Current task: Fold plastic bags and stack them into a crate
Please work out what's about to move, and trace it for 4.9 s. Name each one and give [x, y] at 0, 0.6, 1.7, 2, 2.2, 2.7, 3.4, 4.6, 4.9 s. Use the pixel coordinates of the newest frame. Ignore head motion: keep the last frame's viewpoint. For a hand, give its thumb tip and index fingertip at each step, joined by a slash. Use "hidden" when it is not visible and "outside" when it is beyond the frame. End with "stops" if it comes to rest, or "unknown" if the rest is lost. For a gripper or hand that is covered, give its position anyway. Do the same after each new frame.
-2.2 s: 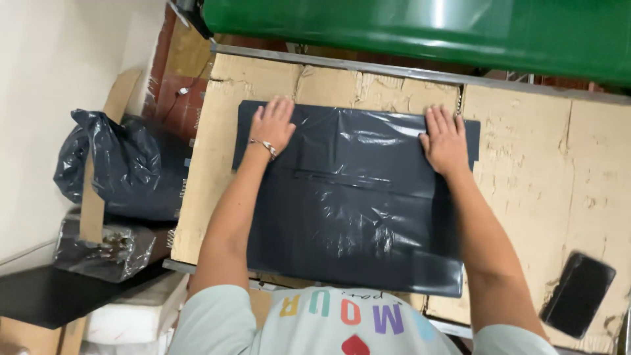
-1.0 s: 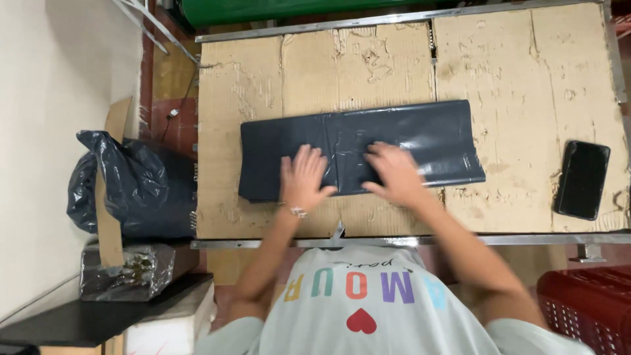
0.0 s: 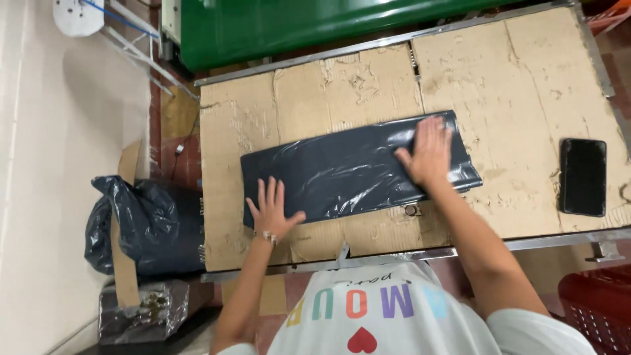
black plastic bag: [357, 170] [374, 201] [399, 179] [399, 178] [402, 179] [483, 221] outside outside hidden
left hand: [306, 215]/[281, 183] [334, 170]/[343, 192] [365, 138]/[367, 128] [373, 131]/[370, 123] [390, 132]/[379, 119] [470, 183]/[474, 171] outside outside [551, 318]/[555, 308]
right hand: [395, 152]/[420, 121] [377, 236]/[376, 236] [459, 143]/[463, 135] [457, 162]/[459, 162] [457, 173]/[456, 170] [508, 221]/[581, 208] outside unknown

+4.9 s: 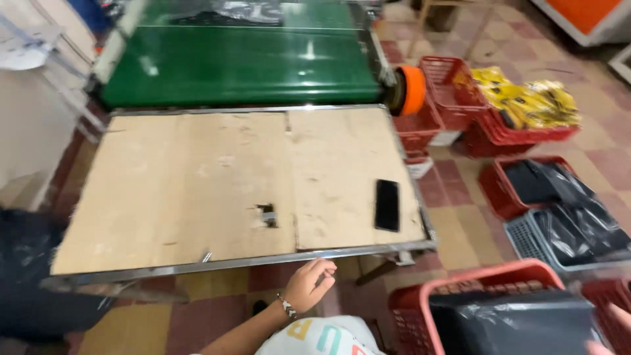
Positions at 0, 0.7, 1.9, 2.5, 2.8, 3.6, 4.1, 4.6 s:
left hand: [330, 277]/[333, 270] [194, 237]/[197, 242] [189, 189]/[187, 194] [195, 192]/[192, 195] [194, 193]/[192, 196] [192, 193]/[191, 197] [220, 150]/[220, 152] [212, 110]/[227, 117]
right hand: [542, 309]/[564, 274] [288, 180]/[300, 166] [291, 181]/[301, 170] [295, 185]/[303, 172] stops

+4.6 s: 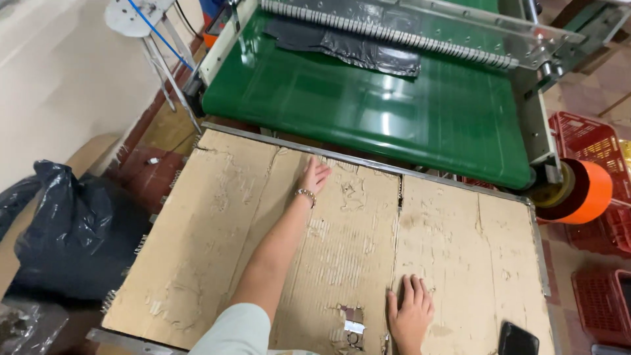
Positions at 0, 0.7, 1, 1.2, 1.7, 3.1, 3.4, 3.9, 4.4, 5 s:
black plastic bag: [345, 47] [318, 119] [284, 197] outside outside [168, 323] [138, 323] outside outside [207, 315]
left hand: [311, 155]/[322, 160] [315, 159]/[315, 165] [304, 167]/[308, 174] [287, 227]/[299, 232] [260, 315]/[267, 314] [171, 251]/[169, 259] [169, 258]/[166, 269] [181, 248]/[174, 244] [181, 216]/[183, 211] [187, 277]/[181, 270]
right hand: [391, 293]/[407, 277] [392, 290]/[406, 276] [389, 242]/[385, 235] [416, 253]/[384, 232] [403, 261]/[406, 262] [385, 300]/[389, 292] [373, 317]/[389, 309] outside [219, 275]/[210, 274] [373, 306]/[377, 302]

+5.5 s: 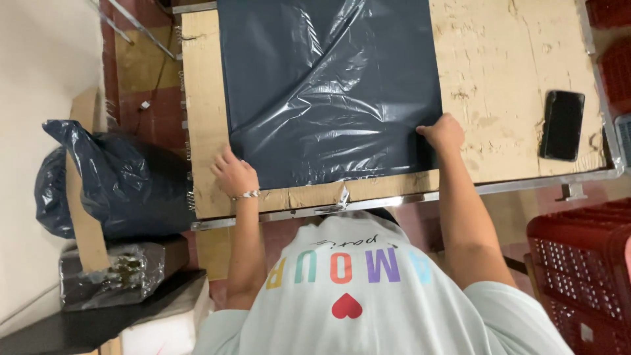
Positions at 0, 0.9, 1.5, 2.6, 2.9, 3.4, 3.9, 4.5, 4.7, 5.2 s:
black plastic bag: [330, 87] [353, 83] [347, 77] [336, 29] [336, 86] [342, 78] [334, 80] [337, 92] [334, 91] [333, 89]
left hand: [242, 163]/[227, 148] [245, 190]/[257, 170] [226, 127]/[229, 120] [242, 132]/[240, 132] [256, 179]/[251, 195] [251, 158]/[239, 164] [250, 179]/[241, 181] [239, 186]/[234, 190] [232, 187]/[233, 192] [264, 185]/[241, 181]
right hand: [418, 130]/[442, 125] [470, 96]/[494, 69] [512, 87]/[504, 82] [462, 88]/[467, 92] [441, 133]/[453, 136] [449, 106]/[453, 100] [452, 135]/[460, 131] [459, 147]/[478, 128] [456, 140]/[471, 118] [455, 170]/[454, 156]

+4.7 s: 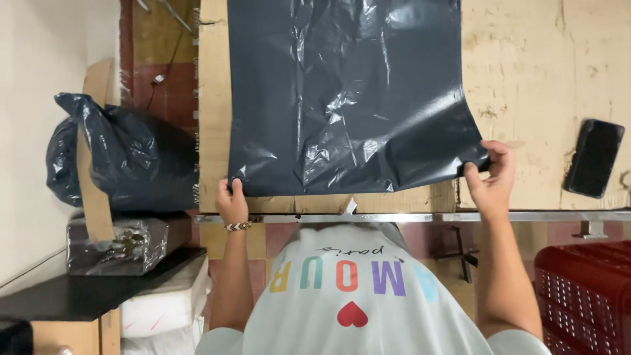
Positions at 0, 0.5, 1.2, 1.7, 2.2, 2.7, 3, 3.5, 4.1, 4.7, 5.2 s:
black plastic bag: [347, 97] [347, 92] [345, 104] [336, 102] [343, 124] [338, 125] [345, 136] [348, 106] [351, 109] [347, 113] [348, 122]
left hand: [234, 181]/[235, 186] [266, 182]/[243, 176] [324, 87]/[313, 64] [341, 70]/[341, 39] [272, 72]/[263, 59] [226, 66]/[220, 46] [254, 63]/[249, 51] [241, 126]/[246, 135] [335, 152]/[323, 116] [318, 107]/[300, 73] [299, 175]/[294, 170]
right hand: [468, 164]/[487, 143] [463, 191]/[463, 177] [403, 56]/[415, 35] [408, 11]/outside [433, 65]/[429, 54] [432, 70]/[430, 51] [424, 50]/[422, 40] [461, 121]/[459, 122] [344, 141]/[350, 105] [372, 91]/[388, 58] [314, 175]/[316, 144]

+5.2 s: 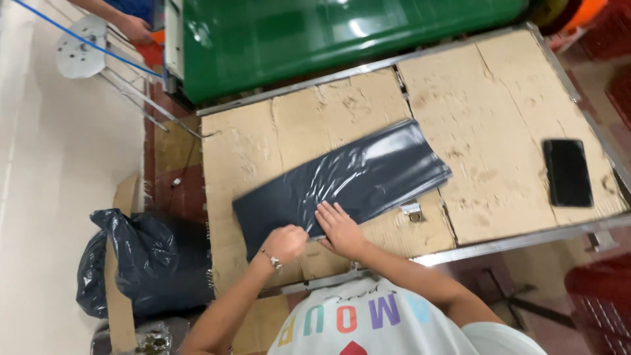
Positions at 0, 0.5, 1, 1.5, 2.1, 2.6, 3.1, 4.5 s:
black plastic bag: [340, 187] [380, 185] [385, 192] outside outside hidden hidden hidden
black plastic bag: outside outside outside outside outside outside [297, 40] [301, 69]
left hand: [306, 245]/[301, 241] [327, 187]/[326, 195] [366, 171]/[358, 162] outside outside [407, 177]/[399, 174] [305, 125]/[315, 124] [387, 168]/[389, 165]
right hand: [319, 241]/[315, 212] [396, 210]/[384, 217] [395, 230]/[403, 223] outside outside unknown

